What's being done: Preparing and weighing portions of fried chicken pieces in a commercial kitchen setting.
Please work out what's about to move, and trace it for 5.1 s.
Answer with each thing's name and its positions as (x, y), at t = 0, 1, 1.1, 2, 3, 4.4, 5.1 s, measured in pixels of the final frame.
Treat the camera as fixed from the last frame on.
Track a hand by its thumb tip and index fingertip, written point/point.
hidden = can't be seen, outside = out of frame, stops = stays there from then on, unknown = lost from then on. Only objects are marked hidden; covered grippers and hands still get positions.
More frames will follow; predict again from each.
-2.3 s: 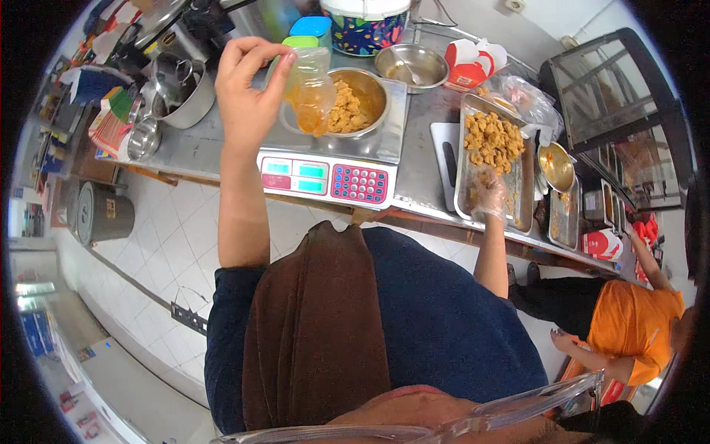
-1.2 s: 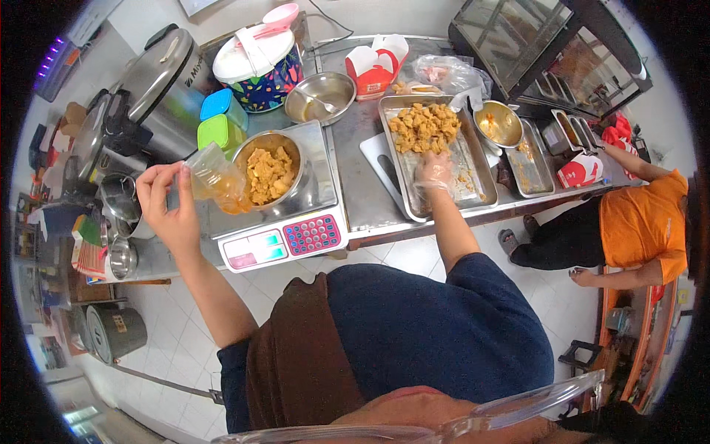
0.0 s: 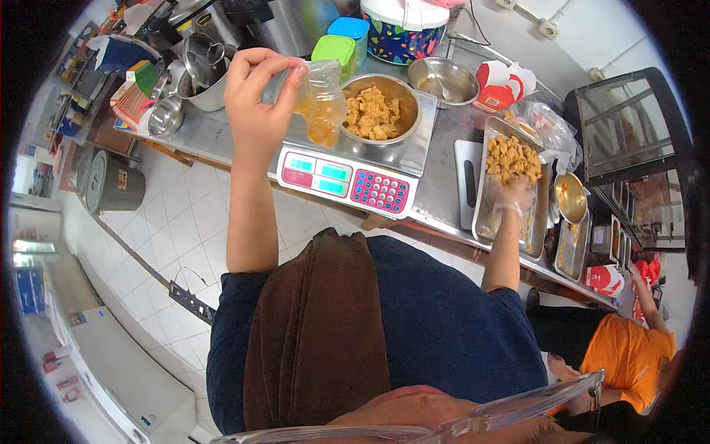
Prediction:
sauce-stained clear plastic glove: (321, 104) (321, 107) (318, 108) (313, 100) (313, 101) (339, 89) (545, 269)
steel bowl of fried chicken: (377, 110) (377, 110) (377, 110) (377, 110) (377, 110) (383, 113) (504, 265)
left hand: (299, 68)/(295, 62) (296, 74)/(292, 68) (294, 74)/(290, 68) (292, 67)/(288, 61) (296, 71)/(292, 65) (325, 55)/(321, 49) (556, 249)/(562, 246)
right hand: (503, 177)/(522, 179) (440, 96)/(436, 90) (466, 116)/(463, 115) (511, 185)/(515, 179) (399, 113)/(403, 112) (405, 134)/(412, 133) (507, 286)/(503, 288)

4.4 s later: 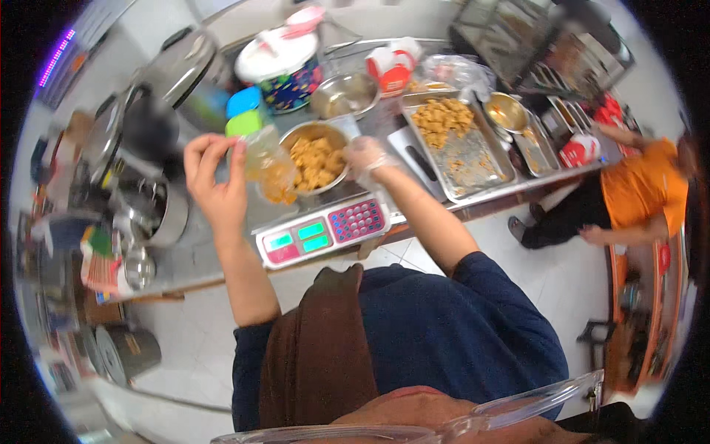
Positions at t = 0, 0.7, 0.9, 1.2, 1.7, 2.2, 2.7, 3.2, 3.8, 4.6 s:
sauce-stained clear plastic glove: (270, 165) (513, 182) (552, 192) (577, 188) (570, 165) (562, 156) (559, 149) (557, 142) (557, 139) (544, 145)
steel bowl of fried chicken: (314, 158) (515, 205) (554, 212) (579, 203) (579, 176) (579, 168) (565, 162) (567, 152) (570, 145) (570, 145)
left hand: (240, 145)/(235, 142) (521, 161)/(524, 155) (561, 179)/(563, 175) (582, 175)/(583, 172) (570, 154)/(571, 151) (560, 147)/(561, 144) (558, 142)/(557, 139) (556, 138)/(557, 135) (558, 137)/(558, 134) (544, 150)/(543, 146)
right hand: (342, 162)/(347, 157) (507, 219)/(504, 222) (542, 228)/(540, 232) (567, 221)/(565, 225) (571, 198)/(572, 202) (569, 187)/(568, 192) (554, 176)/(553, 180) (550, 170)/(551, 174) (556, 169)/(547, 171) (556, 233)/(556, 235)

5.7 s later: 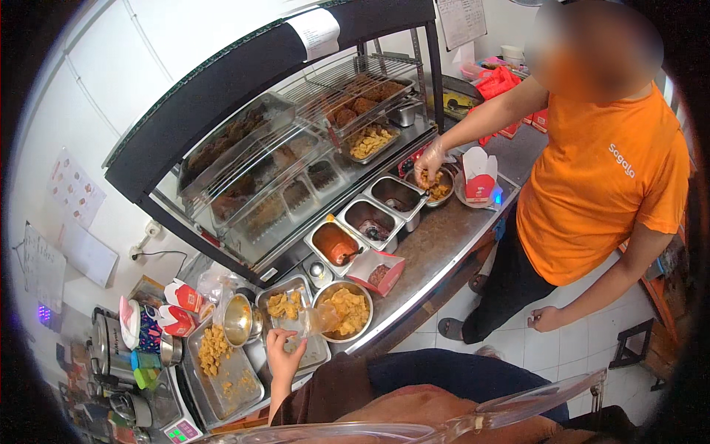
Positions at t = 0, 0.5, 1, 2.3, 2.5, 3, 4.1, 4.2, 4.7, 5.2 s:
red and white takeout box: (376, 272) (376, 272) (374, 271) (407, 271) (415, 269) (428, 233) stops
black sauce ladle: (375, 231) (375, 231) (375, 231) (375, 231) (375, 231) (375, 231) (375, 231) (375, 231) (399, 273) (423, 274)
left hand: (303, 342)/(295, 336) (350, 300)/(354, 284) (389, 285)/(376, 273) (436, 316)/(418, 296) (437, 315)/(422, 294) (417, 288)/(419, 274) (320, 337)/(312, 330) (319, 337)/(312, 333) (309, 313)/(305, 311) (308, 312)/(304, 310)
right hand: (478, 362)/(476, 360) (470, 360)/(468, 358) (477, 375)/(476, 370) (428, 253)/(434, 247) (433, 254)/(434, 243) (429, 226)/(430, 217) (400, 309)/(401, 310) (405, 314)/(418, 297) (409, 276)/(408, 274) (468, 269)/(462, 270)

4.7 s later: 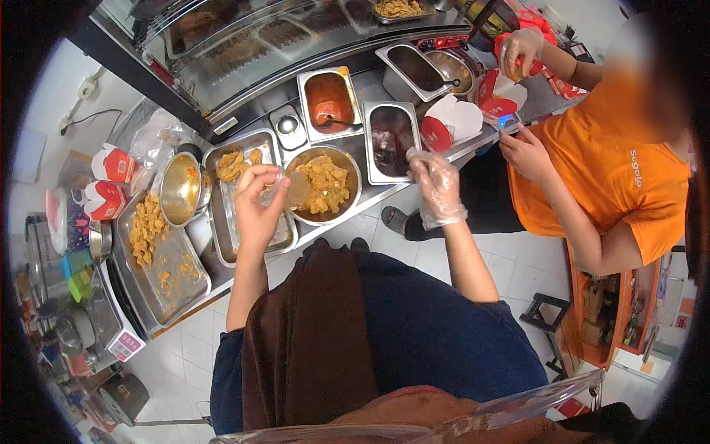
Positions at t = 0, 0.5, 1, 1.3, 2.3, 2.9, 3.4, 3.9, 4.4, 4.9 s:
black sauce ladle: (399, 153) (415, 162) (400, 164) (340, 198) (418, 152) (419, 162) (419, 160) (343, 201) (367, 190) (422, 151)
right hand: (418, 162)/(415, 158) (468, 176)/(461, 174) (457, 184)/(451, 183) (372, 234)/(369, 228) (461, 167)/(455, 166) (472, 176)/(464, 173) (462, 186)/(455, 184) (371, 233)/(369, 224) (416, 202)/(408, 202) (475, 172)/(468, 171)

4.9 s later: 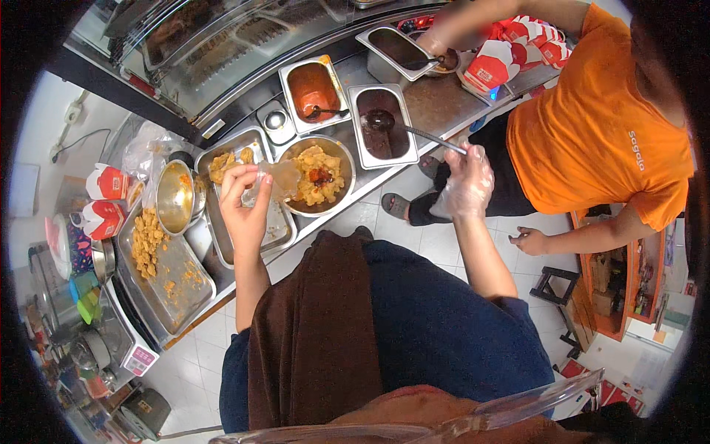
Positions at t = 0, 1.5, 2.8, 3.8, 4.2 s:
sauce-stained clear plastic glove: (280, 180) (275, 182) (277, 183) (272, 189) (271, 192)
black sauce ladle: (413, 131) (334, 185) (401, 147) (352, 175) (338, 196)
right hand: (469, 148)/(462, 148) (371, 208)/(367, 201) (444, 140)/(434, 142) (403, 187)/(399, 181) (378, 230)/(370, 221)

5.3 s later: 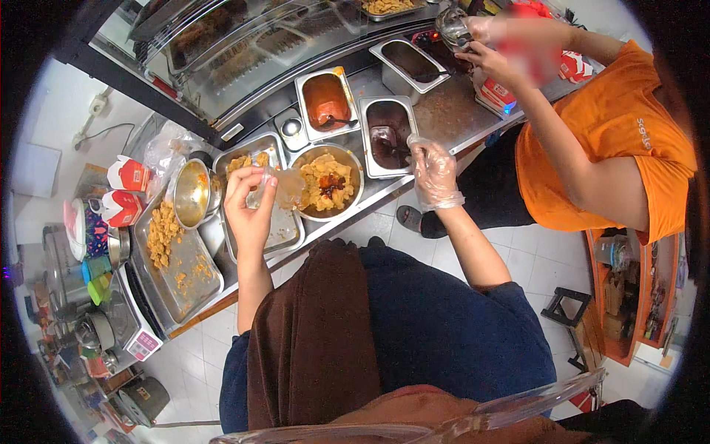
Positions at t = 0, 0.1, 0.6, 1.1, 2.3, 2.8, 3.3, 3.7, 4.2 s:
sauce-stained clear plastic glove: (287, 189) (287, 188) (292, 184) (285, 188) (298, 182) (296, 178) (337, 181) (424, 156) (449, 111)
steel bowl of fried chicken: (326, 182) (326, 182) (326, 182) (326, 182) (326, 182) (326, 182) (344, 183) (433, 156) (467, 113)
steel pan of dark red sauce: (389, 137) (389, 137) (389, 137) (389, 137) (389, 136) (379, 93) stops
black sauce ladle: (399, 152) (398, 148) (398, 150) (345, 197) (380, 106) stops
right hand: (422, 146)/(420, 144) (429, 145)/(426, 144) (463, 161)/(453, 162) (378, 227)/(374, 220) (411, 166)/(407, 168) (399, 135)/(394, 136) (371, 190)/(372, 188) (449, 179)/(448, 177) (470, 138)/(468, 139)

